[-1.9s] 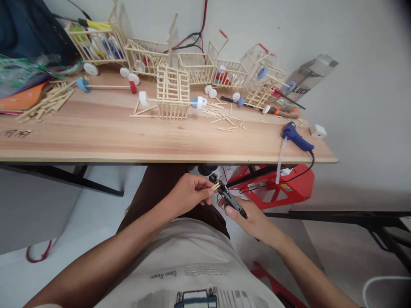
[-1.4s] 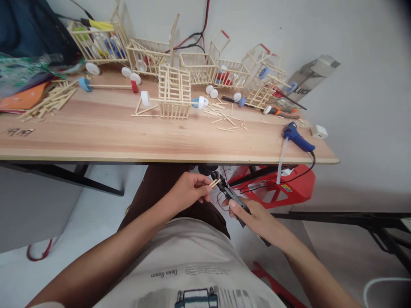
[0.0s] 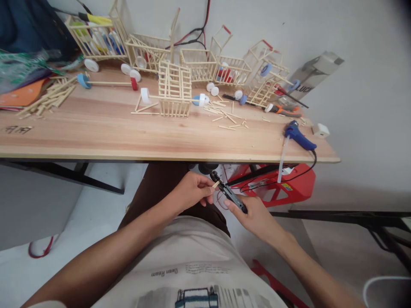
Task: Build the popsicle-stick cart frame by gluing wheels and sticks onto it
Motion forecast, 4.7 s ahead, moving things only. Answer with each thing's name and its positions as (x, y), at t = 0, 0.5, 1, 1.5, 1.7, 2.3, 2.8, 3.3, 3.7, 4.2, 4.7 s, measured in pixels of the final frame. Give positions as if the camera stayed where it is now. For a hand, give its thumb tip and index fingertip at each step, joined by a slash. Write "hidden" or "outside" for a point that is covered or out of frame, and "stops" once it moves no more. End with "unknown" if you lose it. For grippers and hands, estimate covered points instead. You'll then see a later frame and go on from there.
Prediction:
black cutting pliers: (231, 195) (227, 197) (229, 189) (270, 176) (262, 139) (250, 119) (252, 129) (255, 121) stops
short wooden stick: (215, 185) (215, 188) (214, 187) (208, 181) (209, 180) (197, 163) (179, 108) (168, 1) (171, 34) (152, 41) (157, 51)
short wooden stick: (216, 186) (216, 189) (215, 187) (210, 182) (211, 181) (200, 163) (182, 108) (172, 1) (179, 33) (182, 62) (181, 63)
left hand: (215, 191)/(220, 194) (219, 195)/(218, 198) (221, 192)/(217, 195) (215, 185)/(211, 188) (217, 186)/(211, 190) (204, 168)/(200, 175) (191, 118)/(181, 124) (177, 10)/(172, 21) (174, 43)/(172, 43) (158, 46)/(154, 48) (160, 53)/(162, 46)
right hand: (224, 200)/(231, 211) (221, 202)/(222, 207) (223, 196)/(229, 205) (261, 186)/(261, 184) (257, 147)/(262, 145) (243, 122)/(258, 124) (251, 117)/(258, 112) (175, 0)/(176, 10) (178, 23)/(185, 34) (182, 52)/(186, 61) (181, 55)/(185, 63)

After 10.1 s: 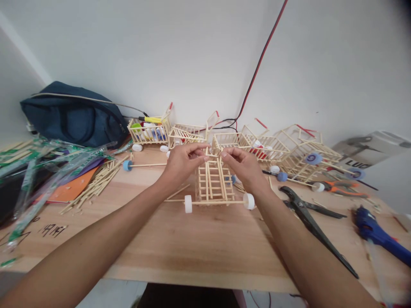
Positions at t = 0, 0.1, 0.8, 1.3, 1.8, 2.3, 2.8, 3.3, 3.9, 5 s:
short wooden stick: (207, 151) (206, 152) (207, 151) (206, 151) (206, 151) (206, 151) (206, 150) (197, 147) hidden hidden
short wooden stick: (221, 155) (221, 155) (221, 155) (220, 154) (220, 154) (220, 154) (220, 154) (231, 154) (257, 160) (251, 252)
left hand: (209, 157)/(210, 146) (209, 157)/(210, 147) (210, 157)/(209, 147) (210, 156)/(210, 147) (210, 156)/(210, 147) (209, 156)/(210, 147) (209, 156)/(210, 147) (200, 146)/(201, 142) (235, 184)/(227, 173) (187, 217)/(183, 190)
right hand: (221, 154)/(221, 157) (221, 154)/(221, 157) (221, 155)/(221, 157) (221, 154)/(221, 157) (221, 154)/(221, 157) (221, 154)/(221, 157) (220, 154)/(221, 157) (231, 148)/(231, 154) (257, 153)/(258, 164) (253, 248)/(251, 251)

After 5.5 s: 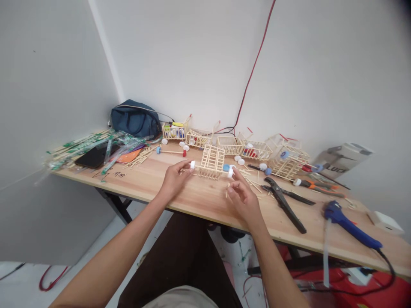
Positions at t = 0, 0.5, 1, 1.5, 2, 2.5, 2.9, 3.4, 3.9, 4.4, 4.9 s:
short wooden stick: (227, 192) (227, 189) (227, 186) (226, 187) (227, 184) (228, 178) (232, 174) (232, 174) (230, 178) stops
left hand: (193, 168)/(192, 160) (195, 168)/(193, 159) (195, 168)/(191, 159) (197, 174)/(192, 168) (193, 172)/(189, 167) (186, 153)/(188, 151) (204, 148)/(203, 153) (208, 150)/(205, 152) (198, 150)/(194, 152) (193, 163)/(193, 160) (195, 158)/(195, 157)
right hand: (228, 188)/(229, 194) (227, 187)/(229, 191) (226, 187)/(228, 190) (226, 186)/(227, 190) (227, 184)/(228, 188) (227, 180)/(228, 184) (232, 172)/(233, 178) (232, 173)/(232, 177) (230, 176)/(230, 178) stops

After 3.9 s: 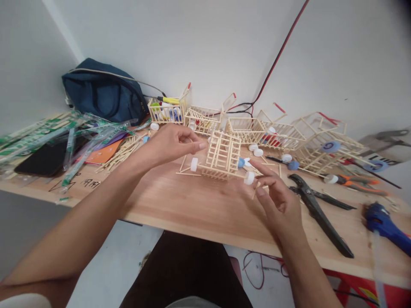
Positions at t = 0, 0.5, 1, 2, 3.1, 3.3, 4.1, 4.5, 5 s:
stick cart frame with white wheels: (222, 156) (223, 156) (222, 156) (221, 158) (226, 164) stops
short wooden stick: (255, 190) (250, 192) (251, 192) (251, 191) (228, 189) (227, 186) hidden hidden hidden
left hand: (205, 146)/(198, 148) (196, 169)/(196, 160) (199, 160)/(199, 154) (203, 167)/(203, 161) (213, 175)/(210, 179) (213, 178)/(212, 176) (219, 178)/(220, 176) (219, 176)/(217, 175) (181, 175)/(180, 176)
right hand: (256, 187)/(255, 191) (253, 188)/(253, 194) (253, 188)/(252, 193) (254, 195)/(254, 194) (232, 189)/(234, 191) (232, 187)/(232, 190) (232, 185)/(231, 187) (232, 186)/(231, 188) (235, 195)/(233, 197)

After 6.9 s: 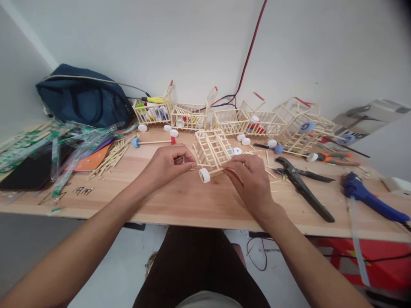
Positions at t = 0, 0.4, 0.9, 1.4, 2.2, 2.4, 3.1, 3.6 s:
left hand: (196, 164)/(194, 166) (197, 165)/(196, 167) (203, 165)/(202, 167) (177, 170)/(174, 172) (179, 156)/(177, 158) (153, 168)/(157, 170) (104, 172)/(111, 172) (99, 170)/(106, 172)
right hand: (226, 167)/(225, 168) (227, 167)/(225, 168) (226, 167)/(224, 167) (227, 170)/(223, 168) (260, 139)/(243, 149) (267, 140)/(252, 145) (261, 149)/(250, 153) (266, 151)/(252, 151)

